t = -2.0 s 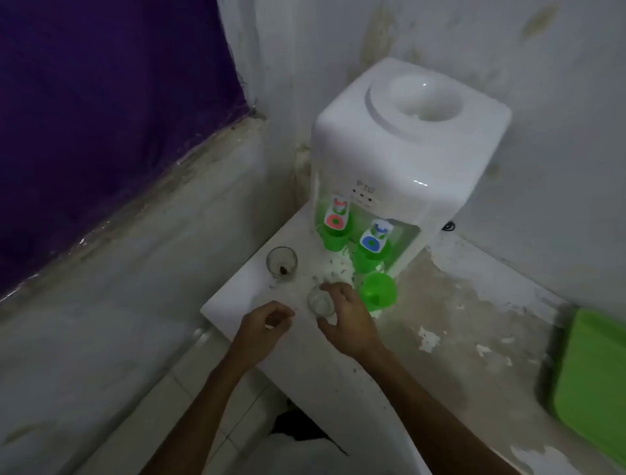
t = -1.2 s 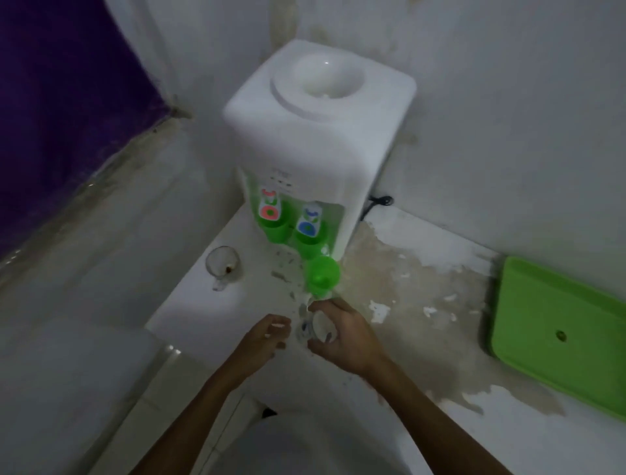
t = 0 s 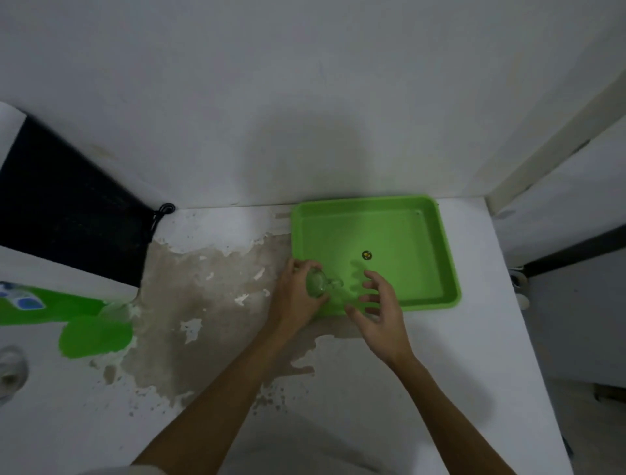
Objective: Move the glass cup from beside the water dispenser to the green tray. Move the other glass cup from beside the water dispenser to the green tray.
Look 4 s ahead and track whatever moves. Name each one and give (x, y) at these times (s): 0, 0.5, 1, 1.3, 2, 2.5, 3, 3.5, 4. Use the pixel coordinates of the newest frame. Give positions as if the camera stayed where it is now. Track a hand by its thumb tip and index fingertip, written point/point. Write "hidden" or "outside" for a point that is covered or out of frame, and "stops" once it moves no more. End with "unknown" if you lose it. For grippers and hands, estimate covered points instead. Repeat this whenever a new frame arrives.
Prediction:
clear glass mug with brown sticker: (10, 372) (10, 372) (10, 372) (10, 372) (22, 382) (189, 354) (350, 326) (423, 276) (423, 279)
left hand: (329, 299)/(320, 270) (317, 310)/(314, 280) (125, 393)/(127, 385) outside (3, 404)/outside (163, 382)/(155, 349) (343, 339)/(337, 311) (336, 293)/(332, 282) (333, 296)/(331, 281)
right hand: (347, 308)/(364, 274) (331, 315)/(336, 297) (145, 375)/(138, 375) (32, 389)/(25, 391) (55, 373)/(38, 375) (199, 352)/(199, 351) (358, 319)/(355, 317) (409, 290)/(428, 261) (412, 298)/(432, 264)

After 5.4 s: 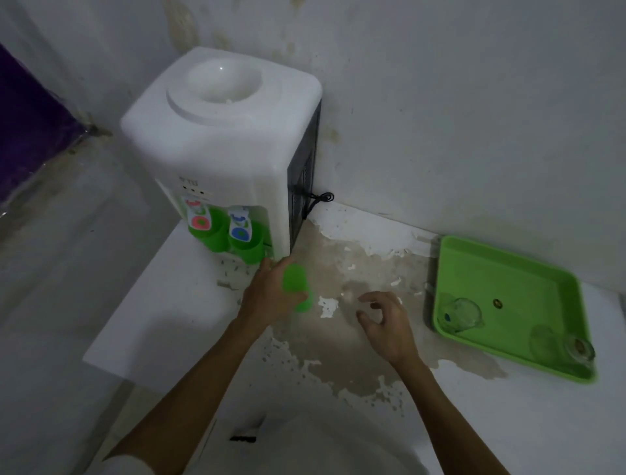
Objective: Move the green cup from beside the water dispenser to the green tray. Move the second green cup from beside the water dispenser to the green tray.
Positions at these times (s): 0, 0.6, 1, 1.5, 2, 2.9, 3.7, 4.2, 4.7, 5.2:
green plastic cup: (296, 287) (486, 292) (507, 272) (462, 251) (466, 254) stops
green plastic cup: (248, 247) (248, 247) (248, 247) (248, 247) (248, 247) (248, 248) (277, 282) (431, 285) (531, 304) (539, 286)
left hand: (304, 295)/(296, 258) (508, 310)/(483, 277) (479, 282)/(470, 266) (450, 270)/(446, 263) (432, 274)/(433, 266) (258, 260)/(229, 239) (286, 287)/(267, 266) (456, 309)/(438, 270) (506, 292)/(504, 272) (509, 279)/(514, 270)
right hand: (358, 315)/(359, 302) (516, 294)/(503, 288) (515, 271)/(537, 262) (465, 256)/(486, 244) (473, 259)/(485, 249) (288, 260)/(285, 261) (331, 285)/(326, 282) (473, 293)/(446, 296) (571, 294)/(590, 297) (554, 286)/(580, 280)

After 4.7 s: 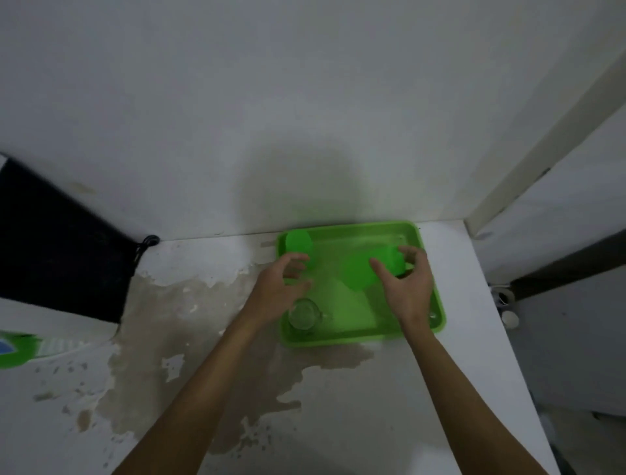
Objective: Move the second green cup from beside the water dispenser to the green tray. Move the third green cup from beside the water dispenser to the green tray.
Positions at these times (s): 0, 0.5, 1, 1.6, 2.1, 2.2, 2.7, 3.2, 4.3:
green plastic cup: (375, 266) (392, 236) (395, 238) (402, 233) stops
green plastic cup: (18, 351) (18, 351) (18, 351) (18, 351) (18, 351) (18, 351) (24, 379) (155, 342) (349, 243)
left hand: (312, 285)/(308, 260) (321, 264)/(323, 251) (303, 279)/(305, 266) (152, 382)/(149, 375) outside outside outside (60, 391)/(61, 396) (283, 271)/(284, 265)
right hand: (372, 260)/(397, 251) (380, 244)/(399, 227) (380, 264)/(400, 238) (205, 341)/(201, 339) (30, 380)/(25, 381) (22, 382)/(15, 384) (58, 401)/(49, 405) (122, 360)/(133, 356) (333, 252)/(354, 223)

